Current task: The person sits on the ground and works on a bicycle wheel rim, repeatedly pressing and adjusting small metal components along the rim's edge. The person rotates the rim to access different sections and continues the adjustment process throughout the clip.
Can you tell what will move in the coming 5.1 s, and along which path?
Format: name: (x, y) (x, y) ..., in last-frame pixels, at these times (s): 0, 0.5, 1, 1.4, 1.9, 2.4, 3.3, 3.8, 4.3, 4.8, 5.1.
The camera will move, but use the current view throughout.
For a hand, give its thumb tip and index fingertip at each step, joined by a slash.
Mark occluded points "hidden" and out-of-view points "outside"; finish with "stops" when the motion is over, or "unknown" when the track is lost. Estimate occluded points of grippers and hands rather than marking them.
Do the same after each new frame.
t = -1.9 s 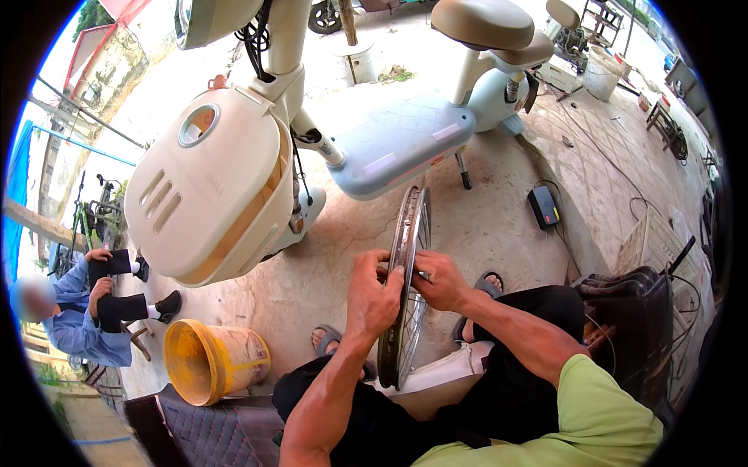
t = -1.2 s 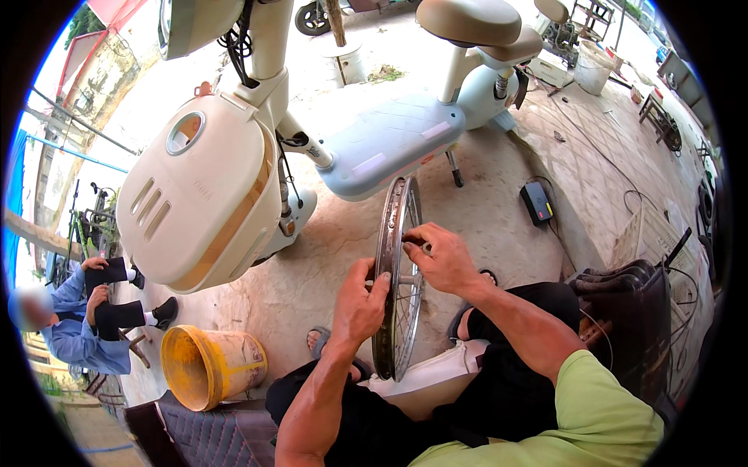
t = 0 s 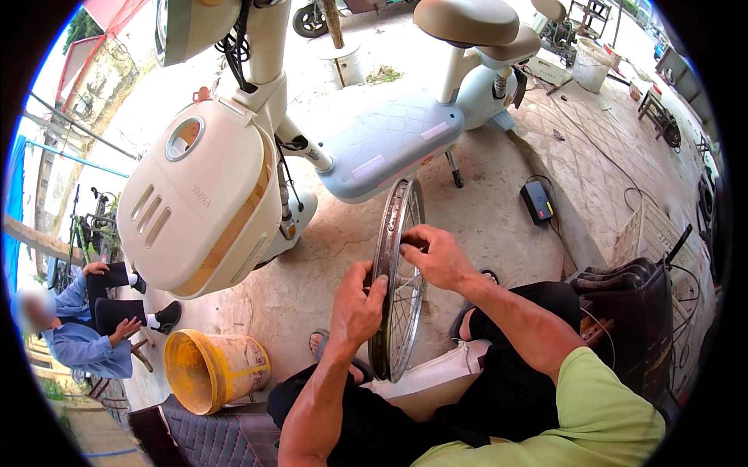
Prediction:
spoked metal wheel rim: (397, 281) (404, 281) (411, 283) (407, 292) (413, 294) (423, 283) (412, 287) (409, 284) stops
small metal spoke wrench: (414, 244) hidden hidden hidden hidden hidden hidden hidden hidden (394, 276) (394, 276)
left hand: (383, 276)/(378, 268) (385, 285)/(381, 274) (384, 286)/(380, 282) (367, 278)/(365, 279) (375, 273)/(374, 276) (388, 254)/(389, 260) (380, 264)/(381, 273) (380, 265)/(384, 271) (386, 281)/(388, 290) (371, 269)/(361, 267) (376, 271)/(371, 258)
right hand: (403, 249)/(402, 240) (395, 241)/(391, 243) (389, 244)/(387, 244) (376, 262)/(373, 260) (385, 264)/(380, 261) (396, 249)/(393, 251) (385, 254)/(381, 254) (386, 257)/(381, 256) (395, 271)/(393, 266) (385, 280)/(379, 272) (384, 279)/(377, 270)

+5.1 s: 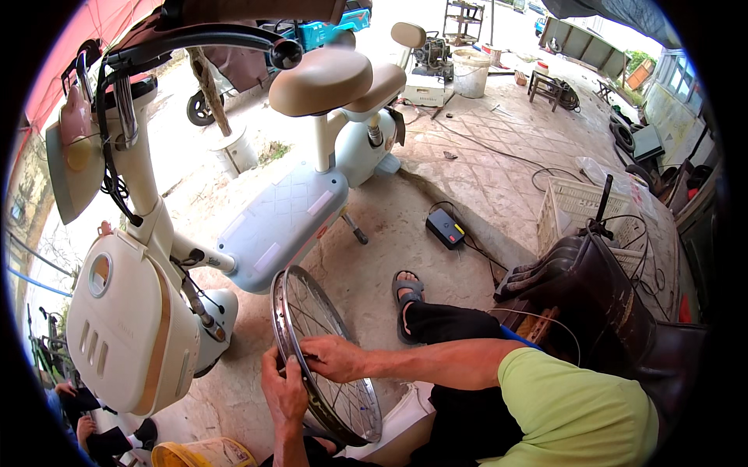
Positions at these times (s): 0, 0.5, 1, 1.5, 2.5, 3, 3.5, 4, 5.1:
left hand: (291, 359)/(285, 347) (290, 364)/(285, 354) (286, 362)/(283, 350) (288, 361)/(285, 349) (292, 361)/(295, 363) (296, 363)/(297, 368) (298, 366)/(298, 370) (301, 366)/(301, 372) (305, 368)/(303, 375)
right hand: (303, 362)/(294, 356) (302, 368)/(291, 361) (297, 366)/(288, 356) (300, 368)/(290, 355) (308, 305)/(307, 296) (304, 303)/(303, 303) (302, 303)/(304, 303) (304, 302)/(309, 309) (309, 305)/(309, 309)

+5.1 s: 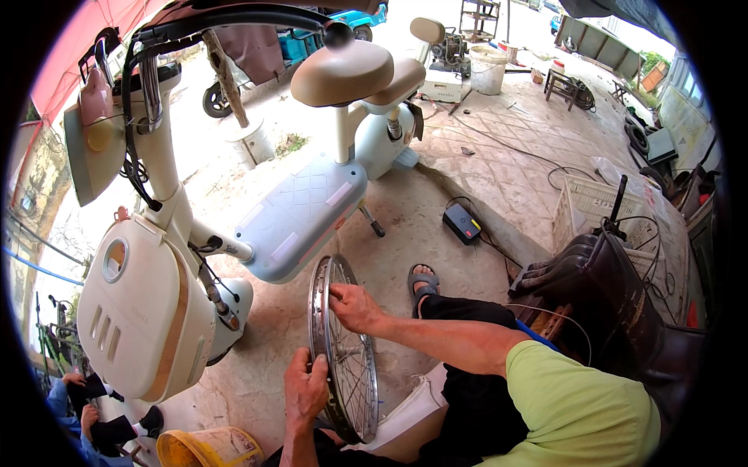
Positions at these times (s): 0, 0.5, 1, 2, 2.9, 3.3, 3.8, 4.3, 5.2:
spoked metal wheel rim: (344, 349) (344, 351) (345, 351) (352, 351) (352, 353) (350, 332) (338, 340) (330, 338) (326, 350)
left hand: (321, 357)/(319, 364) (323, 359)/(320, 366) (324, 357)/(323, 363) (339, 346)/(332, 345) (340, 350)/(332, 350) (353, 359)/(345, 357) (335, 341)/(330, 343) (324, 336)/(324, 348) (310, 341)/(300, 331)
right hand: (327, 294)/(327, 299) (327, 294)/(325, 298) (323, 293)/(324, 299) (346, 279)/(338, 279) (344, 288)/(337, 282) (353, 285)/(343, 274) (336, 305)/(328, 303) (334, 316)/(323, 313) (323, 345)/(318, 340)

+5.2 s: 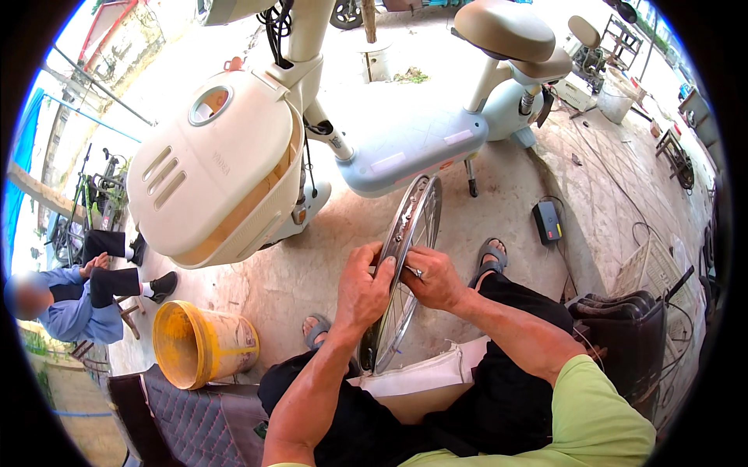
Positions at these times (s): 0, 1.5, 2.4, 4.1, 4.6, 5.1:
spoked metal wheel rim: (401, 276) (403, 278) (408, 276) (411, 291) stops
small metal spoke wrench: (415, 272) (420, 252) hidden (384, 271) (400, 244) (395, 253)
left hand: (391, 260)/(384, 246) (395, 267)/(391, 253) (396, 270)/(395, 258) (371, 259)/(372, 261) (373, 260)/(373, 264) (376, 261)/(375, 270)
right hand: (399, 270)/(397, 263) (404, 252)/(403, 245) (416, 234)/(412, 234) (380, 277)/(374, 265) (393, 250)/(392, 241) (386, 253)/(381, 254)

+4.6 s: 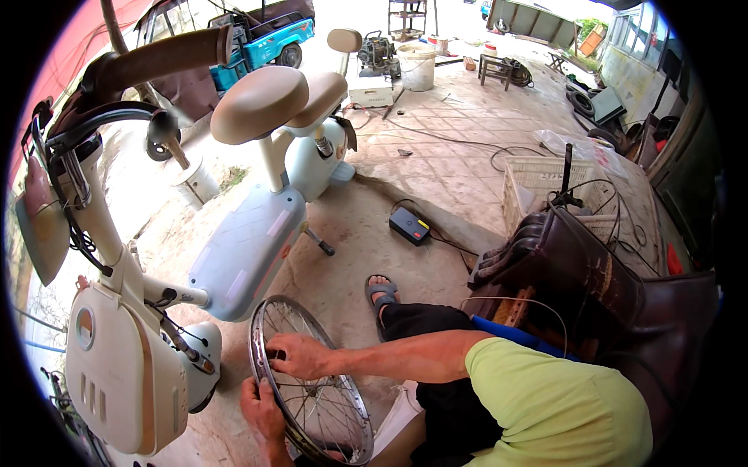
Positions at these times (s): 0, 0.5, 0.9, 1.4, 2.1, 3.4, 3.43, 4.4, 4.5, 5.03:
small metal spoke wrench: (275, 354) (278, 363) (278, 363) hidden hidden hidden hidden hidden hidden (310, 363)
left hand: (263, 380)/(267, 381) (266, 380)/(271, 385) (265, 381)/(271, 384) (267, 380)/(276, 383) (275, 373)/(278, 378) (274, 370)/(279, 372) (274, 370)/(279, 372) (277, 367)/(280, 372) (278, 368)/(282, 373) (284, 375)/(286, 382)
right hand: (272, 363)/(269, 355) (270, 368)/(269, 369) (269, 368)/(267, 367) (271, 367)/(270, 368) (284, 355)/(284, 358) (286, 342)/(282, 345) (287, 342)/(281, 344) (290, 342)/(285, 343) (292, 341)/(287, 343) (301, 369)/(295, 370)

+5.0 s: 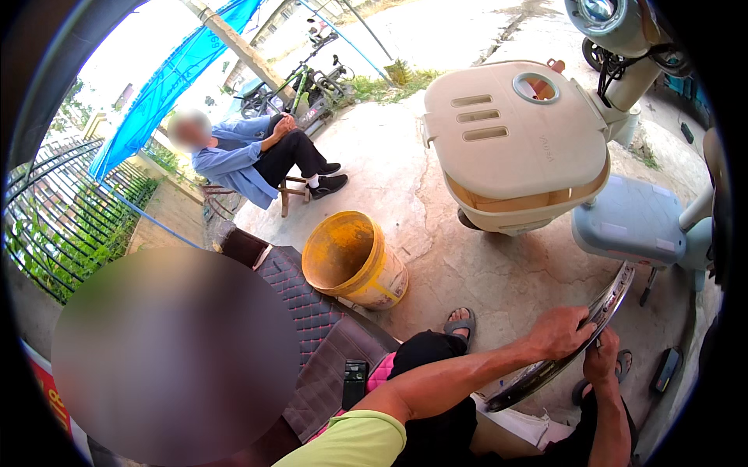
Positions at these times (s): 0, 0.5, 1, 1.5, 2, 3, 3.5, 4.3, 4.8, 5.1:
right hand: (589, 334)/(586, 328) (594, 328)/(593, 321) (603, 314)/(603, 313) (600, 313)/(595, 318) (599, 317)/(596, 314) (599, 319)/(597, 316) (599, 316)/(593, 318) (598, 318)/(591, 319) (599, 317)/(597, 310) (598, 324)/(595, 315)

